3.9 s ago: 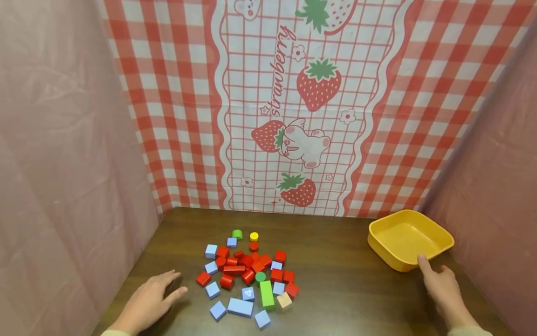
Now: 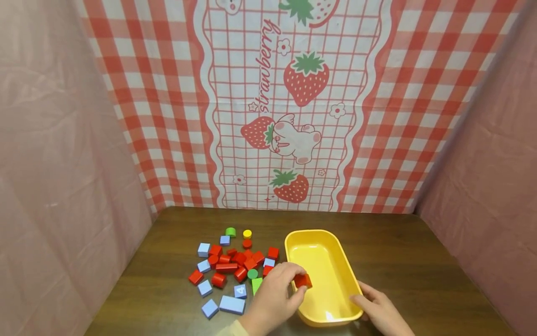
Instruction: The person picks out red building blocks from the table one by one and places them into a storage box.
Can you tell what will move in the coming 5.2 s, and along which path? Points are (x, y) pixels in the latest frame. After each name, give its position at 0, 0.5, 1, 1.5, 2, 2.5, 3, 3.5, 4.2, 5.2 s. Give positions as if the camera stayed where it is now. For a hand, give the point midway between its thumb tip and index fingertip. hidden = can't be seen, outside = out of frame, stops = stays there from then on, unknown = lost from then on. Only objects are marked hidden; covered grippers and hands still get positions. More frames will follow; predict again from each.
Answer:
red cube block: (303, 281) (317, 290) (318, 294) (317, 295) (312, 298) stops
red cube block: (268, 271) (268, 271) (268, 271) (268, 271) hidden hidden hidden hidden (299, 263) (306, 274)
left hand: (310, 278) (323, 288) (319, 299) (320, 297) (292, 264) (287, 277) (279, 272) (280, 271) (307, 261) (312, 274)

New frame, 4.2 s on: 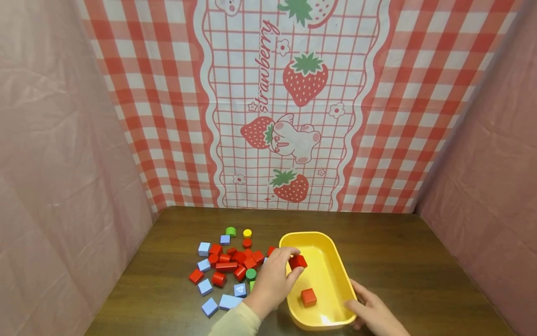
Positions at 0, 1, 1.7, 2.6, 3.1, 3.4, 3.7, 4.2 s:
red cube block: (298, 262) (305, 273) (305, 272) (293, 274) stops
red cube block: (282, 273) (282, 273) (282, 273) (282, 273) (276, 263) (303, 264) (314, 274) (309, 281)
left hand: (306, 260) (311, 273) (312, 273) (285, 258) (282, 262) (310, 262) (322, 273) (319, 277)

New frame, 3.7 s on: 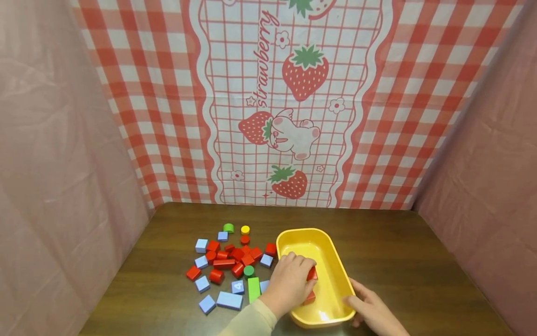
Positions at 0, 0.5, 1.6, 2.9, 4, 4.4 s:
red cube block: (312, 273) (307, 279) (303, 281) stops
red cube block: (271, 249) (271, 249) (271, 249) (302, 259) (303, 267) (301, 268)
left hand: (320, 271) (318, 275) (303, 253) (309, 256) (308, 270) (286, 243)

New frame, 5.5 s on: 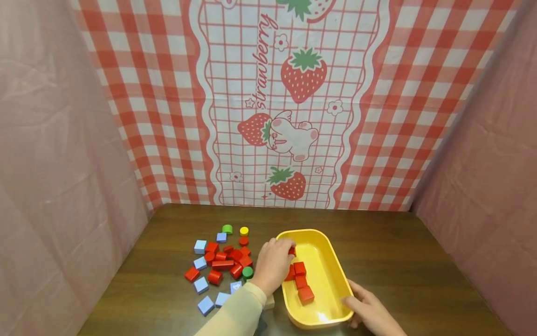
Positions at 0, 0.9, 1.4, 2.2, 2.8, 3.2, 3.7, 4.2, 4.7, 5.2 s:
red cube block: (292, 251) (291, 257) (290, 261) stops
short red cylinder block: (243, 241) (243, 241) (243, 241) (267, 243) (287, 246) (296, 256) (296, 257) stops
left hand: (300, 249) (296, 254) (295, 253) (259, 247) (296, 244) (304, 257) (306, 259) (309, 262) (297, 243) (259, 263)

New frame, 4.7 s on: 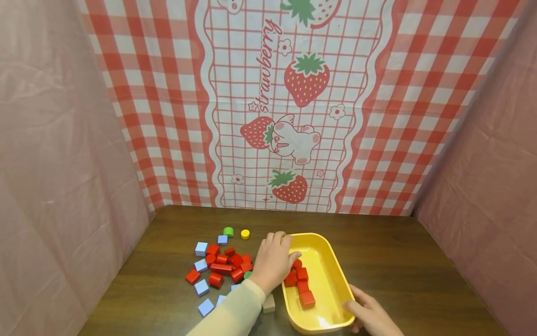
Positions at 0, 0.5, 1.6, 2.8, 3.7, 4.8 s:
left hand: (298, 246) (260, 266) (311, 297) (298, 281) (246, 277) (318, 311)

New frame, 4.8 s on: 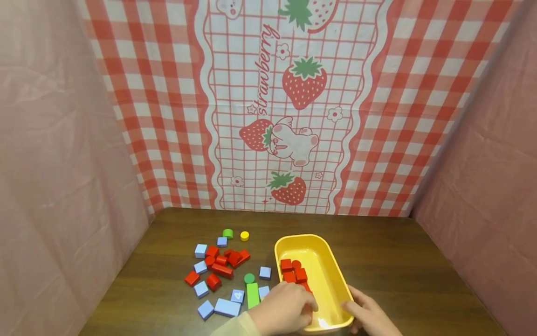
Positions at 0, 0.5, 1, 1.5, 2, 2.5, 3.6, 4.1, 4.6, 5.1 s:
red wedge-shaped block: (234, 258) (234, 258) (234, 258) (253, 257) (272, 256) (292, 256) (315, 281) stops
left hand: (317, 312) (310, 311) (308, 311) (263, 257) (245, 258) (298, 257) (319, 280) (317, 269) (260, 252) (253, 251)

